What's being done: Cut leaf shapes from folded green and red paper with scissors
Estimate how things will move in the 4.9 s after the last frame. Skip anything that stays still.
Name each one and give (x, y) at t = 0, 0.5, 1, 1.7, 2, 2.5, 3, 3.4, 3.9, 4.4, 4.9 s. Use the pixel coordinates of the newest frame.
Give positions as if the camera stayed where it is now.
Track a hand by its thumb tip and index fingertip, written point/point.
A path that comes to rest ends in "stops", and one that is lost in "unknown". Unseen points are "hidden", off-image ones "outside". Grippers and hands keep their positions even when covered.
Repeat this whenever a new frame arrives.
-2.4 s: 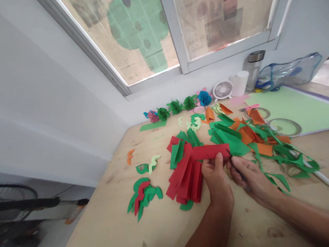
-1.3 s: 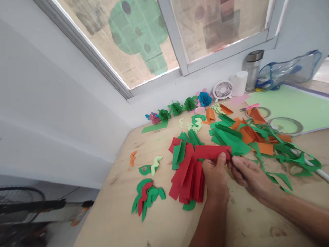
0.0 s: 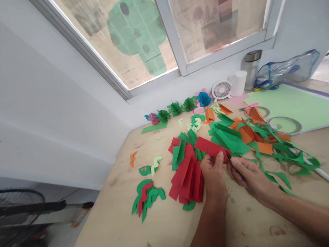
left hand: (222, 151)/(222, 151) (225, 152)/(225, 157) (224, 152)/(224, 154) (223, 151)/(223, 151) (223, 151)/(223, 152) (224, 152)/(225, 152) (223, 152)/(223, 152) (223, 153)/(223, 154) (223, 153)/(224, 151) (224, 153)/(226, 153) (222, 152)/(223, 151)

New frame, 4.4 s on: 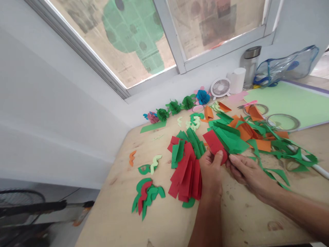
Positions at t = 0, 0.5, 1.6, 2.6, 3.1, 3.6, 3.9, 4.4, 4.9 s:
left hand: (223, 151)/(224, 151) (221, 150)/(222, 149) (222, 151)/(222, 154) (220, 151)/(219, 156) (220, 151)/(218, 156) (219, 151)/(219, 156) (220, 152)/(219, 156) (220, 151)/(219, 156) (223, 151)/(222, 154)

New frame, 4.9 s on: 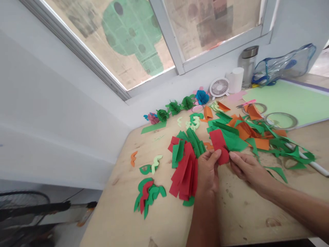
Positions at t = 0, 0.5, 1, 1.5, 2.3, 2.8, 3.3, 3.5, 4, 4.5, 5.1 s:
folded red paper strip: (220, 145) (220, 148) (221, 151) (223, 152) (222, 152) (223, 152) stops
small dark scissors: (229, 156) (232, 157) (234, 161) (238, 165) (236, 166) (239, 168) (238, 168) (238, 168) (239, 169) (243, 173) (244, 174)
left hand: (222, 150)/(220, 153) (226, 153)/(222, 152) (216, 147)/(218, 153) (223, 152)/(221, 154) (222, 151)/(220, 154) (225, 152)/(223, 159) (226, 151)/(225, 157) (227, 151)/(225, 158) (224, 149)/(224, 154) stops
right hand: (228, 152)/(238, 169) (229, 151)/(239, 169) (230, 152)/(237, 168) (230, 152)/(239, 169) (229, 154)/(238, 171) (229, 153)/(231, 168) (229, 153)/(237, 170) stops

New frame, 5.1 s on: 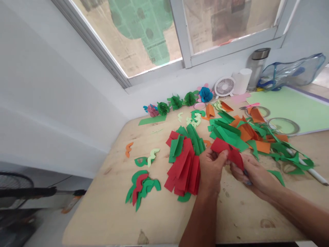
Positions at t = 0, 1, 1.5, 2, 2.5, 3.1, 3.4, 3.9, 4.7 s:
small dark scissors: (245, 174) (245, 174) (244, 173) (243, 172) (242, 171) (230, 152) (228, 153) stops
left hand: (229, 151)/(228, 153) (229, 151)/(228, 153) (229, 151)/(227, 154) (228, 151)/(227, 155) (227, 151)/(228, 154) (225, 149)/(224, 149) (223, 148)/(223, 147) (225, 148)/(223, 149) (227, 151)/(226, 150)

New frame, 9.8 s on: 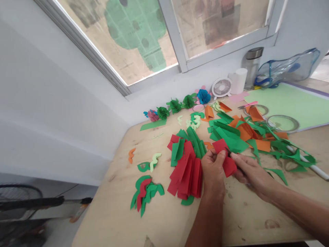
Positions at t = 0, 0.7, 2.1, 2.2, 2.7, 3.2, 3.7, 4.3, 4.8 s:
left hand: (226, 151)/(225, 150) (226, 149)/(224, 151) (228, 154)/(226, 153) (228, 155)/(226, 153) (227, 155)/(226, 153) (228, 155)/(226, 154) (228, 155)/(226, 153) (224, 152)/(221, 154) (225, 152)/(221, 155)

